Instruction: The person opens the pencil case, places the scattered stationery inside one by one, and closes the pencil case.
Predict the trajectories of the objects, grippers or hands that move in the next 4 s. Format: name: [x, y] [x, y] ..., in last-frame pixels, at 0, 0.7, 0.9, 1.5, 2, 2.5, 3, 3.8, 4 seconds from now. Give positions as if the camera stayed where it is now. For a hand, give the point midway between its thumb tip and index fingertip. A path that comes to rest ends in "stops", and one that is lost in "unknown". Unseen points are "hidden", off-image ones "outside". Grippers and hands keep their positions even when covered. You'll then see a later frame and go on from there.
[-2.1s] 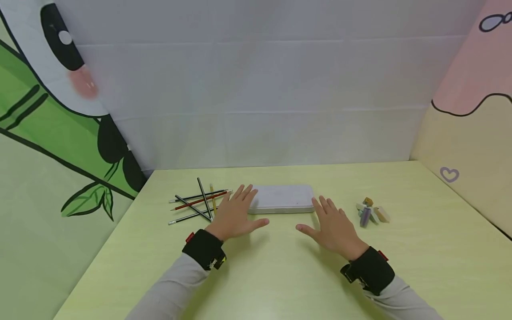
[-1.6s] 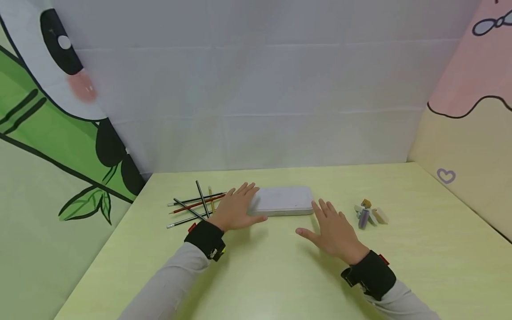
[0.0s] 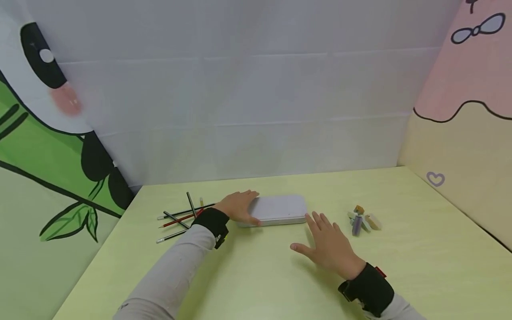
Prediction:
white plastic pencil case: [272, 210] [273, 210] [273, 210] [271, 213] [269, 211] [270, 204] [272, 202] [280, 201] [281, 200]
left hand: [252, 208] [254, 210] [254, 210] [252, 215] [249, 210] [250, 208] [253, 208] [262, 211] [264, 211]
right hand: [292, 230] [292, 231] [293, 232] [298, 231] [299, 229] [299, 227] [295, 227] [291, 197] [293, 192]

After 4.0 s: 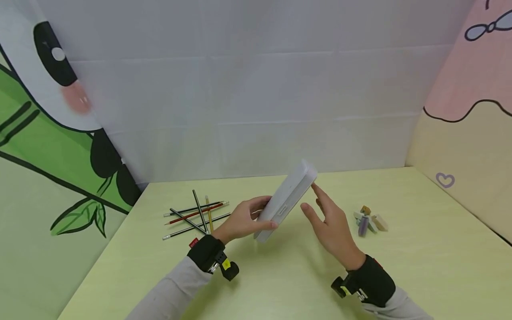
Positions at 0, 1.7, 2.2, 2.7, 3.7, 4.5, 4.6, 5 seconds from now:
white plastic pencil case: [286, 199] [301, 218] [302, 219] [304, 223] [307, 225] [309, 227] stops
left hand: [269, 210] [284, 229] [285, 232] [288, 234] [287, 239] stops

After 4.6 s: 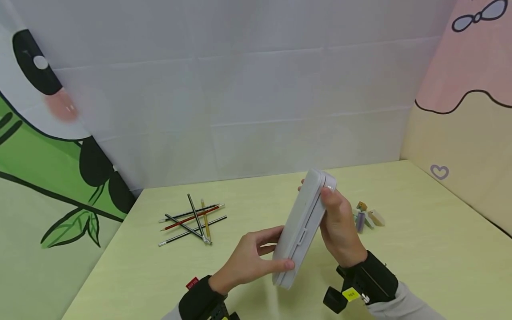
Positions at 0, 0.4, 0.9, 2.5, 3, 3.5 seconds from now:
left hand: [285, 242] [285, 243] [284, 242] [274, 237] [271, 236] [267, 238]
right hand: [305, 184] [305, 184] [307, 184] [315, 187] [316, 185] [321, 183]

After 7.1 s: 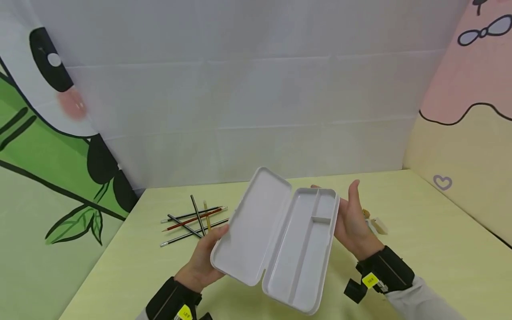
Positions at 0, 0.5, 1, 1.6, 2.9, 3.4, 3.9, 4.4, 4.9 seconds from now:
white plastic pencil case: [279, 236] [282, 248] [284, 262] [287, 243] [281, 199] [280, 205] [281, 210] stops
right hand: [324, 184] [302, 182] [294, 208] [307, 198] [304, 173] [301, 181] [302, 186] [310, 184] [345, 186]

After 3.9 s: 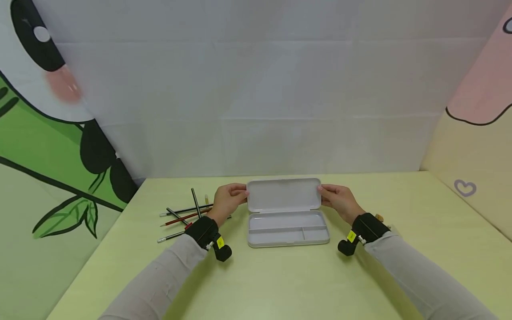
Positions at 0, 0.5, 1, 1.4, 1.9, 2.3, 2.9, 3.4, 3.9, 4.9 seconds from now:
beige eraser: [394, 235] [394, 235] [394, 235] [394, 235] [394, 232] [395, 231] [385, 210] [349, 201] [311, 204] [266, 228]
right hand: [311, 187] [319, 187] [359, 193] [383, 217] [387, 232] [388, 232] [377, 210] [340, 202] [303, 206] [259, 226]

